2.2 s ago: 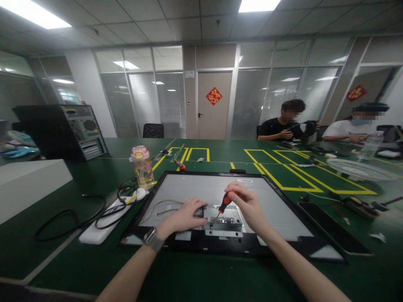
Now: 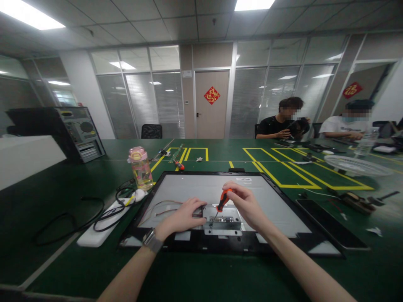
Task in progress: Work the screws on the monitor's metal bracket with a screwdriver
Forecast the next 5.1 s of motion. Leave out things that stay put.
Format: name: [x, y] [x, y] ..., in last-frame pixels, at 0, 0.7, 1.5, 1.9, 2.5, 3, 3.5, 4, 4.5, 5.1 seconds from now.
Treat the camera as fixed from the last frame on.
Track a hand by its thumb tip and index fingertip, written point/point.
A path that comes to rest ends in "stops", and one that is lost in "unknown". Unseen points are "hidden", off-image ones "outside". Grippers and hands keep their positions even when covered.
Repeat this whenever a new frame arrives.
right hand: [217, 199]/[213, 196] [218, 197]/[211, 193] [216, 199]/[209, 189] [218, 197]/[209, 188] [218, 197]/[210, 190] [214, 201]/[210, 193] [215, 200]/[211, 188] [213, 202]/[210, 193] [212, 202]/[208, 189] [216, 200]/[208, 188]

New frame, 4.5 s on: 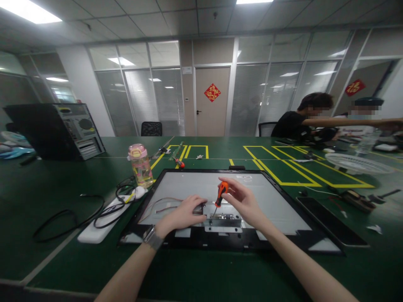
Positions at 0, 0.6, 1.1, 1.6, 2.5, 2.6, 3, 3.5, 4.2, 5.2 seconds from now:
right hand: [213, 200]/[209, 186] [217, 198]/[209, 186] [214, 199]/[210, 191] [217, 197]/[210, 189] [219, 195]/[211, 187] [217, 196]/[212, 186] [217, 195]/[211, 185] [221, 191]/[212, 185] [219, 198]/[215, 198] [220, 194]/[215, 189]

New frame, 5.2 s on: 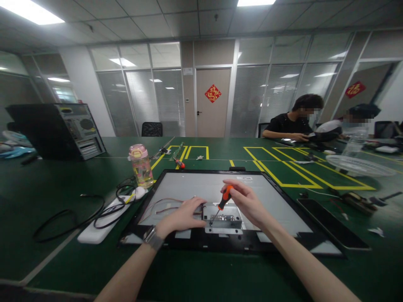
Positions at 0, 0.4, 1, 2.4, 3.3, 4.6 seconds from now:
right hand: [221, 195]/[215, 190] [219, 198]/[215, 195] [220, 195]/[213, 190] [217, 197]/[209, 188] [214, 201]/[211, 189] [216, 208]/[209, 195]

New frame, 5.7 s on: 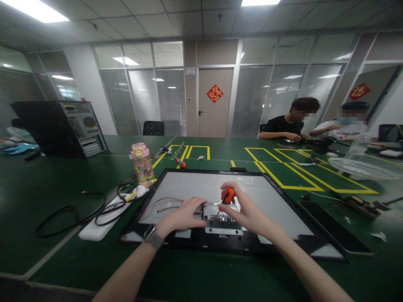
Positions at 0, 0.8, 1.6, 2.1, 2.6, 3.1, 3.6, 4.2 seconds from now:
orange and black screwdriver: [225, 202] [225, 203] [225, 202] [224, 202] [228, 194] [256, 195] [251, 199] [250, 200]
right hand: [213, 212]/[211, 197] [214, 212]/[211, 196] [217, 211]/[213, 193] [215, 208]/[212, 195] [222, 198]/[222, 183] [246, 191]/[253, 188] [242, 196]/[247, 190] [240, 199]/[246, 192]

